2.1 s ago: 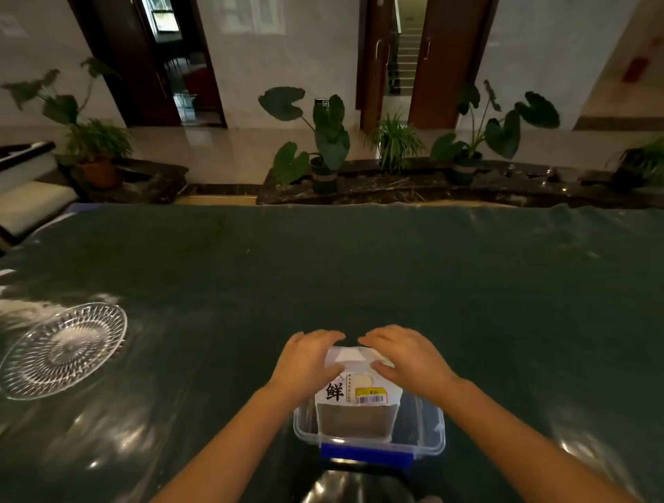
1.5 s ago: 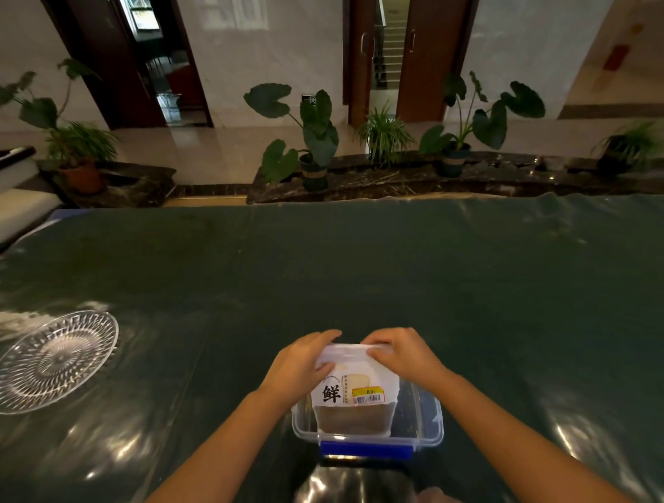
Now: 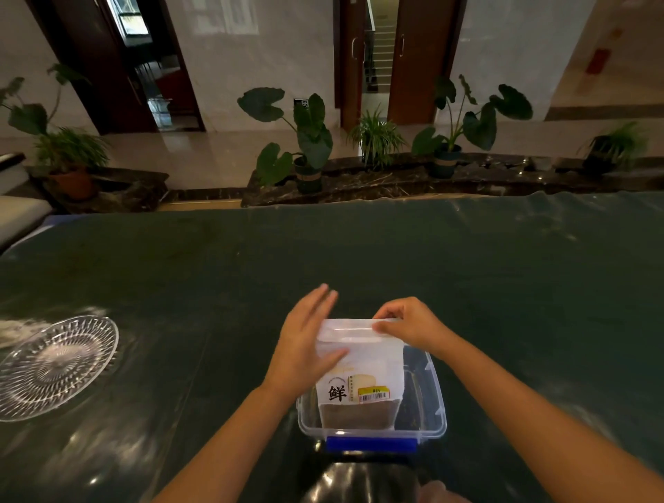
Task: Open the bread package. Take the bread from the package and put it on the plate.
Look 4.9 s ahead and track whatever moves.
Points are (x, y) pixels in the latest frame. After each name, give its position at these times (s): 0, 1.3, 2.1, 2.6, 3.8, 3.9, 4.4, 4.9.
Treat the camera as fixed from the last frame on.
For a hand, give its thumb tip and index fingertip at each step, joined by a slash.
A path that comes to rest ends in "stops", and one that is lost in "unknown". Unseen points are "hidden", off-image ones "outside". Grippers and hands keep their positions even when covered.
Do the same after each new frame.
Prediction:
white paper bread bag: (360, 375) (359, 371) (364, 370) (362, 370) (359, 366) (358, 366) (373, 365) (373, 365)
pair of bread slices: hidden (357, 363) (357, 363) (357, 363) (349, 363) (352, 358) (374, 308) (321, 273)
left hand: (346, 349)/(345, 303) (346, 411)/(353, 401) (309, 346)/(318, 355) (320, 360)/(326, 369) (319, 357)/(324, 366) (317, 357)/(323, 365) (351, 322)/(331, 267) (297, 277)/(297, 253)
right hand: (372, 325)/(370, 326) (394, 372)/(382, 369) (426, 367)/(429, 370) (346, 356)/(340, 353) (346, 363)/(356, 357) (354, 353)/(358, 348) (391, 287)/(374, 280) (343, 242)/(322, 203)

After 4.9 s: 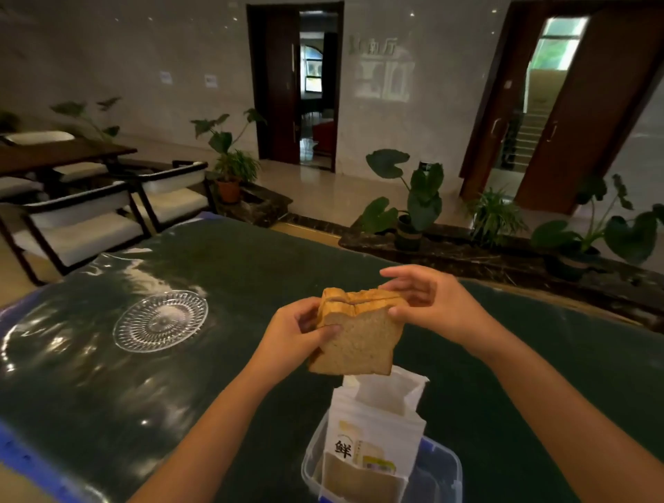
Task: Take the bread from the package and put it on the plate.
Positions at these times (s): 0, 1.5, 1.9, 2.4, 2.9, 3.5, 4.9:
pair of bread slices: (357, 333) (121, 302) (150, 300) (186, 298) (188, 298) (181, 294) (178, 307)
left hand: (339, 327)/(344, 308) (99, 308)/(107, 282) (132, 301)/(146, 283) (172, 295)/(182, 283) (178, 294)/(185, 286) (174, 289)/(177, 283) (167, 300)/(172, 296)
right hand: (387, 313)/(379, 274) (141, 300)/(149, 287) (160, 300)/(172, 292) (195, 299)/(208, 293) (197, 297)/(207, 294) (189, 297)/(194, 292) (185, 312)/(193, 309)

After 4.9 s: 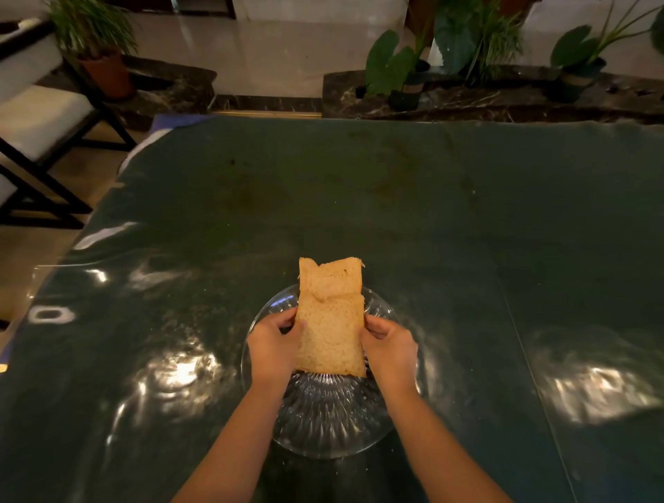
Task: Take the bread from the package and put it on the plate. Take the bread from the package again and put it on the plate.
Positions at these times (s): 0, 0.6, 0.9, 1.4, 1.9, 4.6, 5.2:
left hand: (303, 319)/(299, 306) (406, 315)/(388, 280) outside unknown
right hand: (359, 328)/(360, 315) (461, 328)/(468, 301) outside unknown

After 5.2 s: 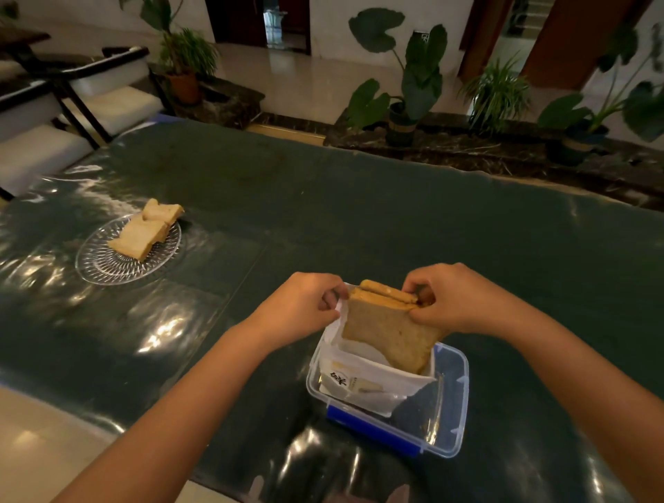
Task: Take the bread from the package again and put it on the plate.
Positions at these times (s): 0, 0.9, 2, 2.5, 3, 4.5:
white paper bread bag: (373, 368) (366, 345) (366, 345) hidden hidden hidden
pair of bread slices: (390, 328) (406, 247) (5, 311) (11, 270) (45, 229) (118, 248)
left hand: (341, 308)/(350, 299) (378, 232)/(386, 212) outside outside (26, 229)/(24, 203) (105, 244)/(113, 233)
right hand: (404, 311)/(400, 305) (444, 223)/(449, 178) (47, 287)/(44, 261) (40, 256)/(46, 232) (74, 224)/(80, 206) (135, 244)/(143, 238)

